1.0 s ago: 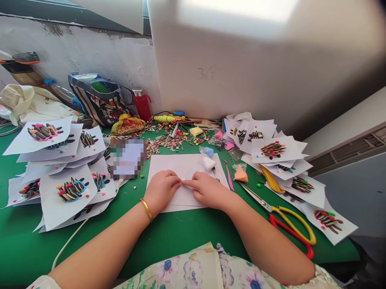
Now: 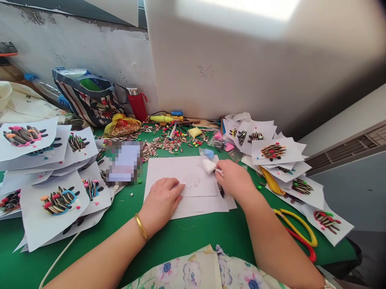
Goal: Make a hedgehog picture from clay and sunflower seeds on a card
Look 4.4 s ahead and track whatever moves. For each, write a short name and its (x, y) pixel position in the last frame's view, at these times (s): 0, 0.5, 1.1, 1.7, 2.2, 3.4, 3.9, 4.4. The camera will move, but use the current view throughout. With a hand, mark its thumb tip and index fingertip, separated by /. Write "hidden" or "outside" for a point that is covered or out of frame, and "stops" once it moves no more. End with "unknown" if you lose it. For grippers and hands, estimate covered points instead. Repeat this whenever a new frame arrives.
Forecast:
pink plastic clay sculpting tool: (231, 179) (230, 174) (229, 166) (222, 156) hidden (198, 182) (198, 182) (195, 176)
left hand: (180, 195)/(185, 188) (180, 198)/(186, 191) (182, 202)/(186, 196) (181, 202)/(186, 195) (182, 202)/(186, 195) (183, 203)/(187, 196) (184, 204)/(187, 190) (184, 204)/(187, 190)
right hand: (218, 174)/(217, 173) (234, 173)/(231, 169) (229, 168)/(223, 164) (229, 160)/(227, 158) (225, 153)/(223, 152) (193, 182)/(190, 184) (194, 182)/(190, 183) (198, 180)/(192, 174)

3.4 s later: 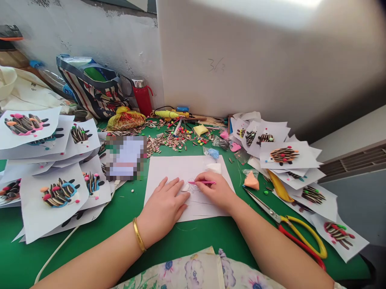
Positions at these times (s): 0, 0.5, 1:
right hand: (197, 182)/(194, 184) (197, 183)/(193, 183) (203, 180)/(196, 174)

